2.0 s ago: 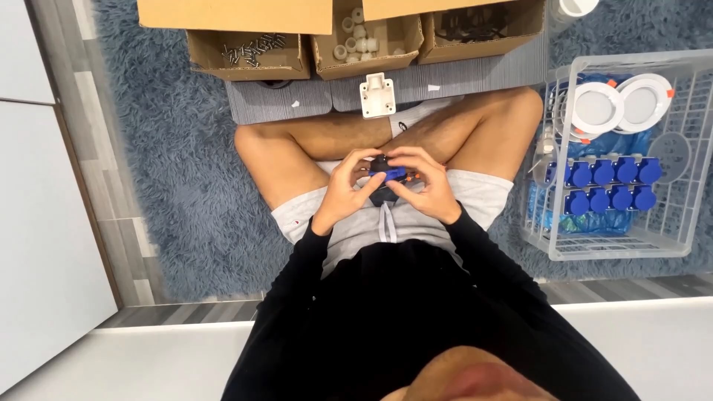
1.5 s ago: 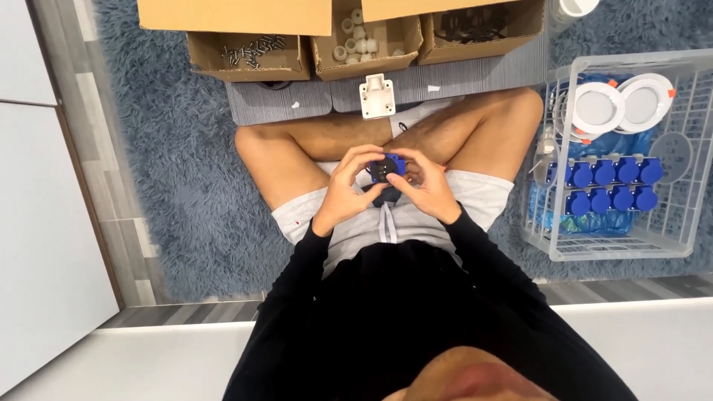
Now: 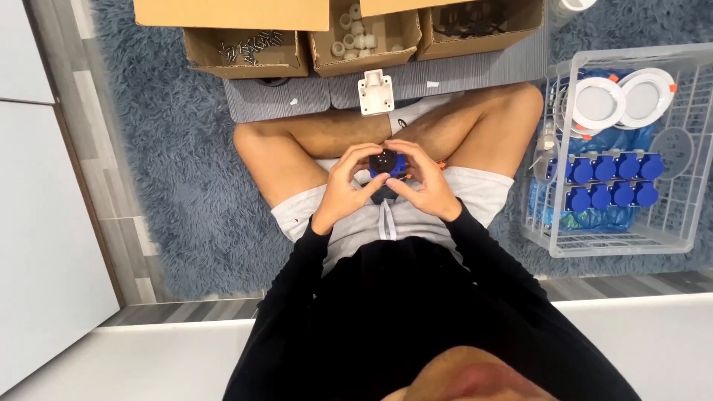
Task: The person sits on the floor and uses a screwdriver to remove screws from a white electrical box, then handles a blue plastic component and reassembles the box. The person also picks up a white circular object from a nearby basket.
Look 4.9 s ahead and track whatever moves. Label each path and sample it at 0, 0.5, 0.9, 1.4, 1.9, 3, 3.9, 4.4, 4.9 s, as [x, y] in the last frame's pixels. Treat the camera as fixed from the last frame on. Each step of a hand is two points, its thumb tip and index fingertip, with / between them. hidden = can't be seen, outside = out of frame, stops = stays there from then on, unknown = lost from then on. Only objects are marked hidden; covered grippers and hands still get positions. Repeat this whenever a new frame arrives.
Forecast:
blue and black socket: [387, 165] [389, 166] [390, 169] [383, 169] [382, 168] [385, 167] [371, 165] [251, 60] hidden
left hand: [387, 176]/[382, 149] [390, 183]/[385, 151] [393, 197]/[388, 144] [388, 184]/[382, 148] [385, 178]/[384, 157] [389, 184]/[384, 154] [375, 176]/[371, 148] [288, 73]/[262, 46] [338, 79]/[323, 70]
right hand: [385, 181]/[387, 145] [386, 180]/[390, 146] [388, 184]/[391, 156] [387, 185]/[383, 157] [396, 164]/[391, 140] [393, 170]/[393, 145] [386, 180]/[388, 141] [451, 152]/[456, 130] [455, 138]/[461, 122]

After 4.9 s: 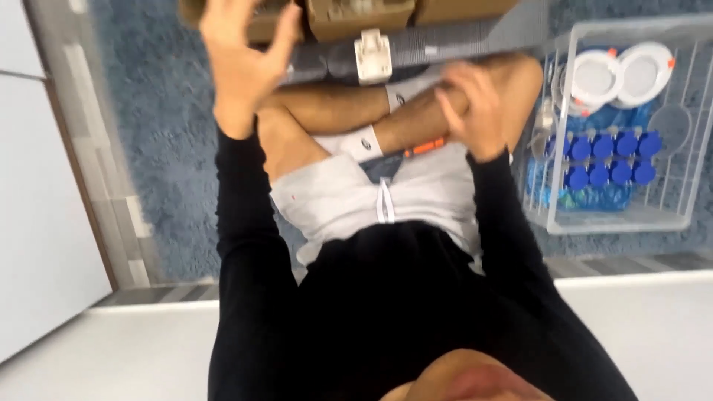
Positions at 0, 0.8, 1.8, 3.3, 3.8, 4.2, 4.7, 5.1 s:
white electrical box: [373, 58] [355, 81] [364, 65] [381, 57] [381, 59] [383, 56] [382, 57] [386, 62]
left hand: [296, 11]/outside [389, 86]/[351, 70] [371, 87]/[354, 41] [387, 70]/[369, 31] [384, 71]/[371, 27] [384, 72]/[373, 28] [386, 71]/[372, 27] [393, 76]/[375, 33]
right hand: [437, 94]/[442, 74] [428, 81]/[422, 72] [429, 54]/[426, 49] [379, 38]/[383, 36] [382, 37]/[378, 33] [385, 37]/[381, 32] stops

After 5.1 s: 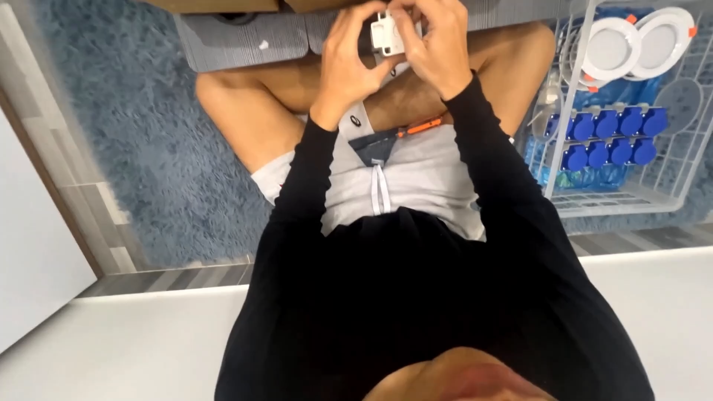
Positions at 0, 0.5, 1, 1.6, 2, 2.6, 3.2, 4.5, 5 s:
white electrical box: [389, 35] [389, 32] [386, 26] [387, 26] [387, 27] [388, 28] [388, 27] [396, 22] [398, 21]
right hand: [398, 13]/[395, 10] [400, 8]/[403, 9] [398, 8]/[393, 4] [399, 3]/[395, 1] [398, 7]/[393, 4] [399, 6]/[393, 2] [400, 8]/[394, 4] [416, 35]/[413, 33] [415, 35]/[413, 33]

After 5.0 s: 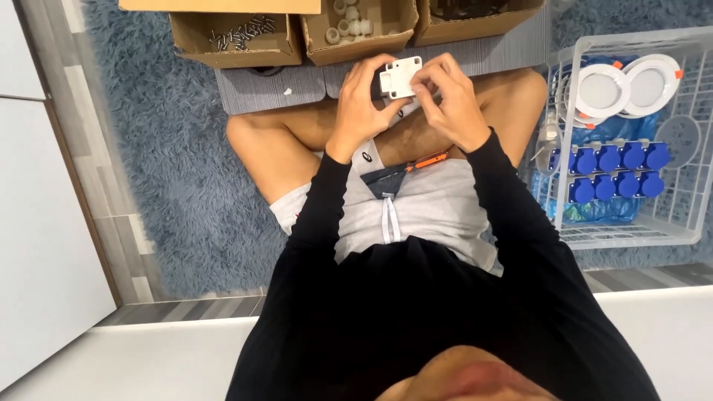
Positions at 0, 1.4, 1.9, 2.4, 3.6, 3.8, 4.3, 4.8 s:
white electrical box: [402, 78] [401, 80] [369, 118] [390, 137] [387, 144] [392, 147] stops
left hand: [409, 101]/[392, 62] [408, 101]/[392, 63] [355, 113]/[367, 91] [397, 162]/[398, 144] [386, 159]/[382, 125] [396, 172]/[386, 124] [386, 159]/[382, 128] [393, 171]/[384, 123]
right hand: [417, 88]/[416, 86] [424, 91]/[420, 87] [450, 61]/[446, 55] [404, 133]/[399, 103] [394, 165]/[399, 115] [400, 158]/[402, 123] [394, 166]/[395, 126] [393, 167]/[397, 128]

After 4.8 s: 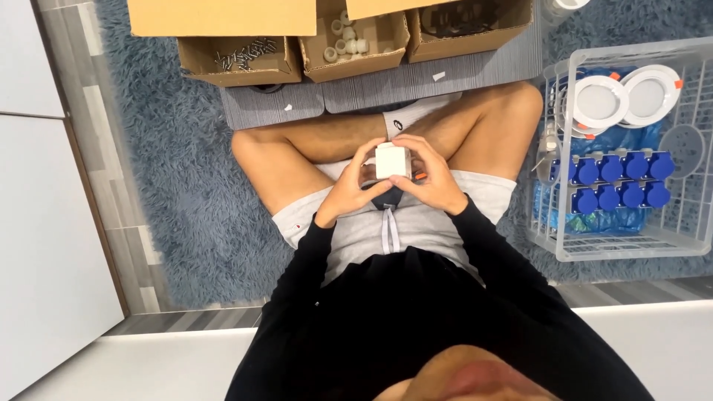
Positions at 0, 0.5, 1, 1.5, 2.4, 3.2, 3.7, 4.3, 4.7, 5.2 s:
left hand: [391, 183]/[382, 138] [390, 178]/[381, 139] [392, 184]/[382, 145] [378, 167]/[378, 140] [375, 165]/[382, 147] [381, 174]/[381, 142] [383, 174]/[378, 139] [388, 178]/[382, 147] [394, 186]/[379, 144] [377, 167]/[374, 136]

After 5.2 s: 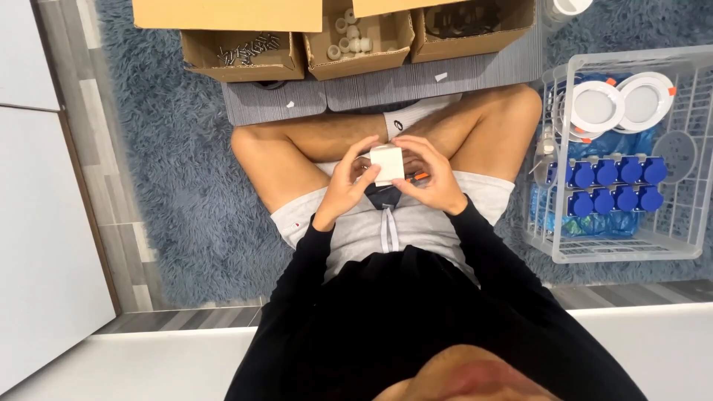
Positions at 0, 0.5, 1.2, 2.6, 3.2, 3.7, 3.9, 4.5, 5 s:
left hand: [377, 167]/[375, 136] [390, 183]/[382, 145] [390, 179]/[381, 143] [393, 184]/[384, 144] [383, 171]/[378, 138] [389, 182]/[376, 140] [394, 188]/[379, 141] [388, 178]/[380, 142] [385, 176]/[381, 144]
right hand: [393, 180]/[397, 141] [398, 166]/[396, 142] [399, 162]/[399, 135] [396, 169]/[394, 140] [393, 178]/[389, 147] [400, 167]/[396, 134] [404, 163]/[399, 134] [394, 172]/[393, 143] [399, 173]/[397, 142]

